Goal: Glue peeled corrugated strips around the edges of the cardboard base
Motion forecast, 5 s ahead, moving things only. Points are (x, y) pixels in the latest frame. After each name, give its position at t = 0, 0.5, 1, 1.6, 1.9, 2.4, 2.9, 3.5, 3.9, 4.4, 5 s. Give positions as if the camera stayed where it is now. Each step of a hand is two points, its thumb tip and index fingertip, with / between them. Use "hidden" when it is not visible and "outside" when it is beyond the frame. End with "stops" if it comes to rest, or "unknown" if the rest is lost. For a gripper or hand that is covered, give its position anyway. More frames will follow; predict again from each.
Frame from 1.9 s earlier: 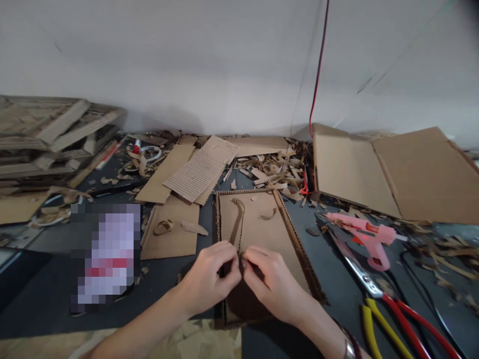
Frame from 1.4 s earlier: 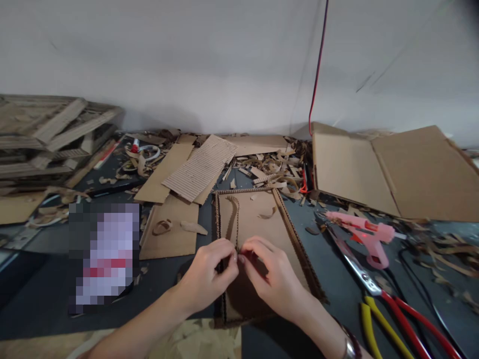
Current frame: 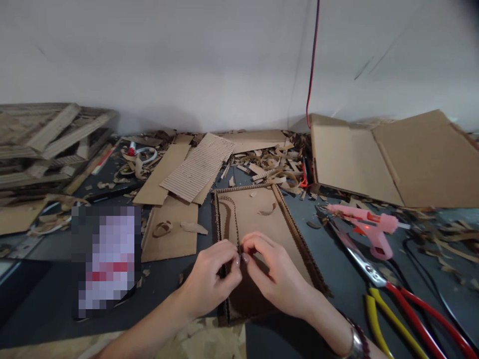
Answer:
corrugated cardboard strip: (237, 227) (237, 226) (229, 227) (239, 224) (258, 244) (254, 221) (237, 251) (235, 254) (237, 252) (243, 228) (241, 228)
left hand: (237, 259)/(235, 276) (234, 252)/(229, 272) (241, 253)/(238, 267) (241, 259)/(234, 273) (246, 265)/(245, 282) (246, 251)/(242, 264) (231, 246)/(228, 266) (233, 247)/(227, 272) (232, 245)/(228, 268) (236, 250)/(239, 265) (240, 253)/(238, 269)
right hand: (249, 257)/(247, 264) (247, 255)/(244, 258) (252, 252)/(247, 257) (253, 253)/(246, 256) (280, 227)/(275, 226) (271, 243)/(254, 232) (247, 257)/(238, 257) (248, 260)/(231, 260) (251, 260)/(234, 263) (251, 255)/(238, 247) (251, 257)/(238, 253)

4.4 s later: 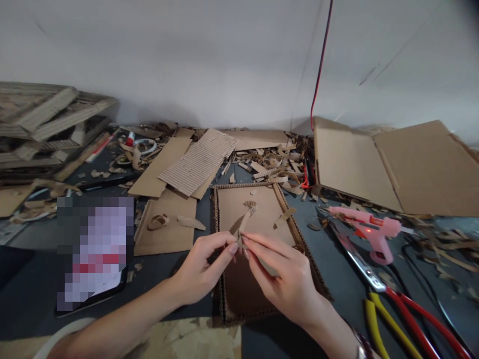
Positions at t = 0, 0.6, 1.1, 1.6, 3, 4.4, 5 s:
corrugated cardboard strip: (244, 223) (242, 224) (239, 225) (242, 225) (236, 226) (237, 227) (237, 234)
left hand: (236, 246)/(238, 262) (240, 249)/(237, 267) (242, 253)/(240, 272) (243, 251)/(243, 267) (241, 253)/(242, 264) (245, 258)/(237, 280) (245, 262)/(243, 283)
right hand: (252, 252)/(238, 243) (252, 254)/(238, 249) (251, 254)/(237, 257) (253, 252)/(242, 254) (253, 251)/(243, 256) (253, 252)/(249, 259) (258, 244)/(254, 249)

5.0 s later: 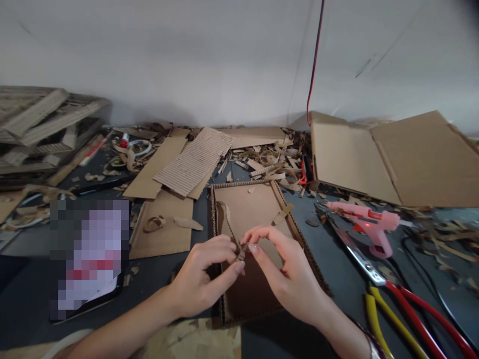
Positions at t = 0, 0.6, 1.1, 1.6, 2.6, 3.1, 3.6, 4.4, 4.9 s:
corrugated cardboard strip: (233, 234) (239, 235) (233, 235) (237, 245) (238, 249) (233, 251) (236, 253) (236, 255) (241, 263)
peeled paper liner: (244, 247) (249, 246) (244, 252) (256, 240) (264, 242) (253, 238) (257, 227) (264, 230) (257, 228)
left hand: (242, 262)/(240, 284) (237, 270)/(224, 292) (245, 265)/(234, 285) (247, 271)/(249, 290) (243, 286)/(239, 307) (249, 269)/(243, 282) (248, 273)/(248, 294) (241, 283)/(238, 308) (247, 278)/(248, 304)
right hand: (255, 244)/(251, 249) (254, 247)/(255, 238) (246, 255)/(235, 257) (254, 248)/(247, 253) (240, 274)/(233, 247) (245, 259)/(232, 262) (252, 249)/(244, 252) (244, 259)/(243, 246) (252, 243)/(245, 252)

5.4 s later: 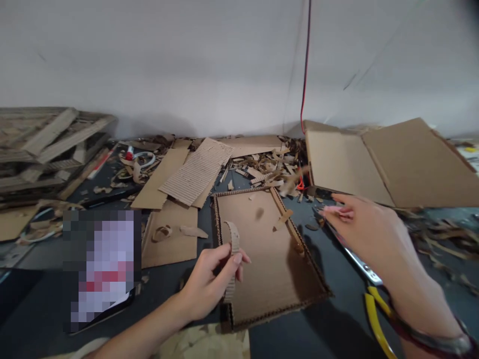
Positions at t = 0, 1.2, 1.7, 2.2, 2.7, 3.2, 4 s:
rimmed cardboard base: (262, 253) (216, 225) (233, 183) (231, 189) (250, 264) (271, 301) (267, 295)
corrugated cardboard strip: (234, 249) (214, 184) (253, 187) (132, 134) (205, 246) (255, 283) (262, 228)
left hand: (239, 255)/(247, 270) (198, 193)/(193, 170) (230, 176)/(218, 172) (204, 149)/(187, 147) (199, 257)/(211, 254) (239, 269)/(238, 270) (248, 231)/(253, 241)

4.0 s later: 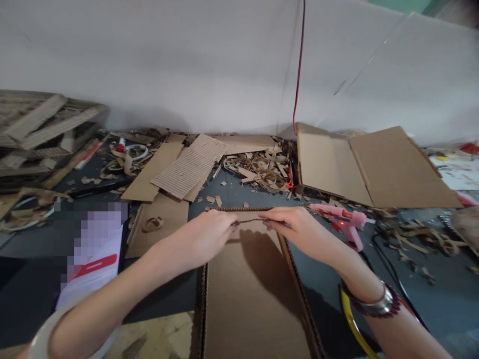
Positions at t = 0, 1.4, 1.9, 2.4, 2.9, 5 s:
rimmed cardboard base: (251, 284) (251, 284) (251, 284) (251, 284) (261, 288) (258, 276)
corrugated cardboard strip: (249, 220) (245, 210) (242, 209) (242, 209) (241, 211) (238, 213)
red and yellow scissors: (346, 289) (346, 289) (346, 289) (346, 289) (346, 289) (335, 225)
left hand: (235, 223)/(240, 233) (214, 209)/(216, 211) (211, 210)/(213, 212) (210, 210)/(214, 212) (210, 218)/(213, 213) (212, 231)/(216, 224)
right hand: (268, 222)/(256, 226) (277, 207)/(266, 210) (271, 208)/(264, 211) (274, 206)/(267, 211) (274, 207)/(266, 209) (346, 260)/(341, 250)

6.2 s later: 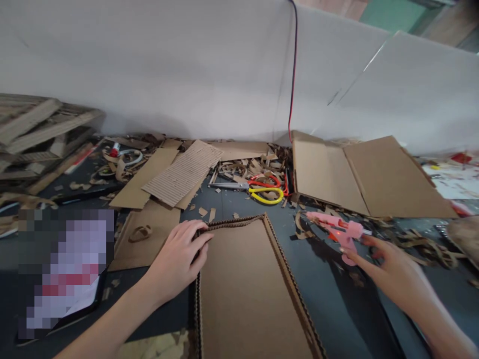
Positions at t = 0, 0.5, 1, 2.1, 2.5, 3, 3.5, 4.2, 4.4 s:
corrugated cardboard strip: (231, 224) (232, 231) (231, 223) (206, 202) stops
pink hot glue gun: (341, 228) (392, 221) (353, 233) (280, 252) (241, 247) (241, 246) (245, 248) (261, 244) (263, 245)
left hand: (206, 243)/(216, 238) (207, 249)/(218, 242) (208, 248)/(222, 228) (205, 254)/(205, 213) stops
right hand: (349, 246)/(357, 245) (368, 228)/(373, 239) (326, 243)/(336, 250) (274, 258)/(256, 243) (252, 256)/(223, 243) (256, 257)/(241, 261) (261, 258)/(252, 263) (275, 254)/(270, 260) (275, 254)/(271, 260)

